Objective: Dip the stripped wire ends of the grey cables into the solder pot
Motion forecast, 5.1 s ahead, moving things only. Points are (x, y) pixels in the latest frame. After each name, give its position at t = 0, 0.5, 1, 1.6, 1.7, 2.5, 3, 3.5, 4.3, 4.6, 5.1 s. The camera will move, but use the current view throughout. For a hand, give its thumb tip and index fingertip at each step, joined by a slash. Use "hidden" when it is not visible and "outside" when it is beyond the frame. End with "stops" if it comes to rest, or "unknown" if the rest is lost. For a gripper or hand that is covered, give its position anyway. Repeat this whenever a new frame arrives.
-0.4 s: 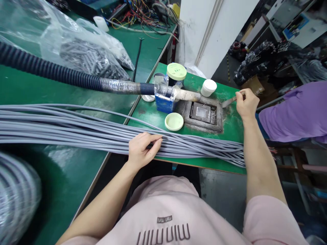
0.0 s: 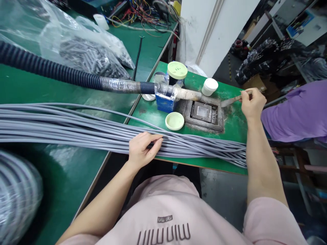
wooden-handled metal scraper: (232, 100) (215, 104) (209, 106) (210, 108) (212, 108) (223, 107) (223, 109) (216, 109) stops
bundle of grey cables: (127, 137) (127, 137) (127, 137) (127, 137) (127, 137) (127, 137) (127, 137) (127, 137) (147, 140) (147, 142) (144, 137)
left hand: (161, 140)/(162, 138) (161, 140)/(162, 138) (161, 140)/(162, 138) (161, 140)/(162, 138) (161, 140)/(163, 138) (161, 140)/(163, 137) (161, 140)/(163, 137) (162, 139)/(163, 138) (199, 154)/(201, 141) (203, 152)/(201, 142) (202, 155)/(205, 142)
right hand: (244, 91)/(243, 93) (225, 96)/(225, 98) (215, 100)/(216, 102) (216, 101)/(218, 103) (217, 101)/(218, 103) (227, 101)/(230, 102) (229, 98)/(230, 99) unknown

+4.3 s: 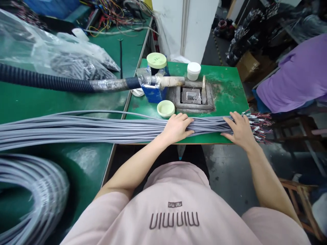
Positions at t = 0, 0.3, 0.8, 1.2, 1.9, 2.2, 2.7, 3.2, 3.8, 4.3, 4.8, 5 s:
single grey cable with stripped wire ends: hidden hidden hidden hidden (161, 143) (170, 142) (169, 143) (167, 146) (144, 161) stops
single grey cable with stripped wire ends: hidden hidden hidden hidden hidden hidden hidden (234, 135) (234, 135) (232, 134) (219, 128) hidden
left hand: (194, 132)/(193, 120) (195, 128)/(193, 121) (196, 132)/(196, 120) (193, 141)/(195, 138) (207, 139)/(206, 136) (206, 140)/(206, 139) (208, 140)/(208, 139) (216, 150)/(218, 148) (196, 143)/(198, 142) (192, 142)/(192, 145) (193, 137)/(192, 143) (197, 136)/(195, 140)
right hand: (224, 132)/(224, 118) (231, 127)/(226, 121) (225, 116)/(221, 112) (226, 119)/(224, 113) (210, 144)/(208, 143) (222, 129)/(228, 118) (224, 128)/(226, 115) (242, 142)/(231, 139) (199, 152)/(194, 152) (230, 137)/(232, 134) (216, 128)/(215, 125) (197, 143)/(196, 148)

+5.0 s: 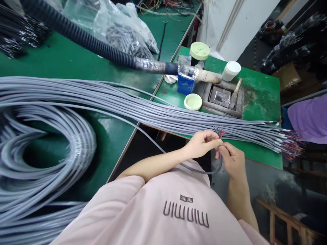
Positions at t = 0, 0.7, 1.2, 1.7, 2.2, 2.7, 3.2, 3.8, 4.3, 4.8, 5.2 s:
single grey cable with stripped wire ends: (161, 149) (157, 150) (156, 149) (160, 143) (154, 142) (157, 142) (166, 148) (170, 148) (171, 148) (171, 147) (165, 147)
left hand: (223, 142)/(217, 145) (217, 132)/(214, 132) (216, 132)/(213, 129) (216, 134)/(213, 134) (197, 124)/(198, 116) (193, 122)/(195, 118) (184, 106)/(184, 102) (182, 110)/(184, 106) (181, 110)/(183, 105) stops
right hand: (218, 149)/(215, 153) (221, 144)/(216, 150) (219, 142)/(214, 148) (216, 134)/(215, 129) (206, 99)/(207, 103) (196, 99)/(199, 102) (215, 92)/(217, 96) (226, 95)/(229, 97) (225, 96)/(227, 98) (226, 96)/(228, 99) (230, 108)/(233, 116)

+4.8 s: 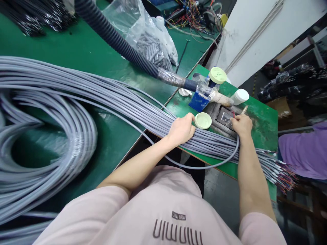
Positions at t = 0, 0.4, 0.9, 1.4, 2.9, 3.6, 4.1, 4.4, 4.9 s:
single grey cable with stripped wire ends: (169, 159) (168, 160) (163, 162) (165, 163) (167, 161) (165, 162) (163, 160) (163, 160) (159, 162)
left hand: (191, 125)/(193, 120) (192, 125)/(194, 119) (223, 157)/(221, 150) (221, 151)/(221, 150) (225, 167)/(224, 168) (220, 160)/(218, 162) (220, 159)/(215, 153) (217, 156)/(214, 147) (217, 147)/(218, 144)
right hand: (231, 119)/(233, 122) (238, 135)/(240, 142) (230, 152)/(229, 151) (220, 155)/(221, 153) (222, 159)/(222, 159) (222, 157)/(222, 153) (229, 156)/(227, 150) (219, 154)/(216, 152) (214, 165)/(212, 161)

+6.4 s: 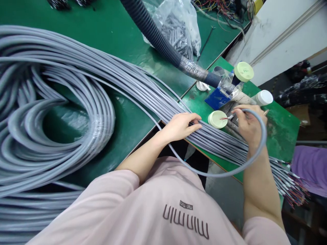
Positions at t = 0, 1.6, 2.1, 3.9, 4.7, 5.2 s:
single grey cable with stripped wire ends: (179, 161) (195, 167) (184, 156) (211, 177) (212, 185) (218, 187)
left hand: (201, 126)/(203, 121) (230, 154)/(227, 152) (250, 187)/(242, 194) unknown
right hand: (237, 110)/(234, 111) (265, 162)/(267, 155) (233, 205)/(228, 197) (235, 207)/(230, 199) (207, 183)/(208, 178) (213, 187)/(211, 179)

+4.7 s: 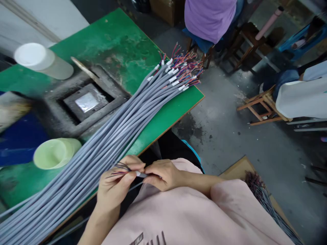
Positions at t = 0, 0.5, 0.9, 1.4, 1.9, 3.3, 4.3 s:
single grey cable with stripped wire ends: (133, 187) (141, 177) (89, 218) (62, 241) outside (53, 244) outside
left hand: (134, 173)/(133, 170) (141, 168)/(141, 163) unknown
right hand: (139, 185)/(141, 175) (145, 178)/(145, 170) (147, 180)/(146, 174) (133, 192)/(133, 183) (132, 190)/(132, 182) (133, 181)/(131, 178) (137, 180)/(136, 180)

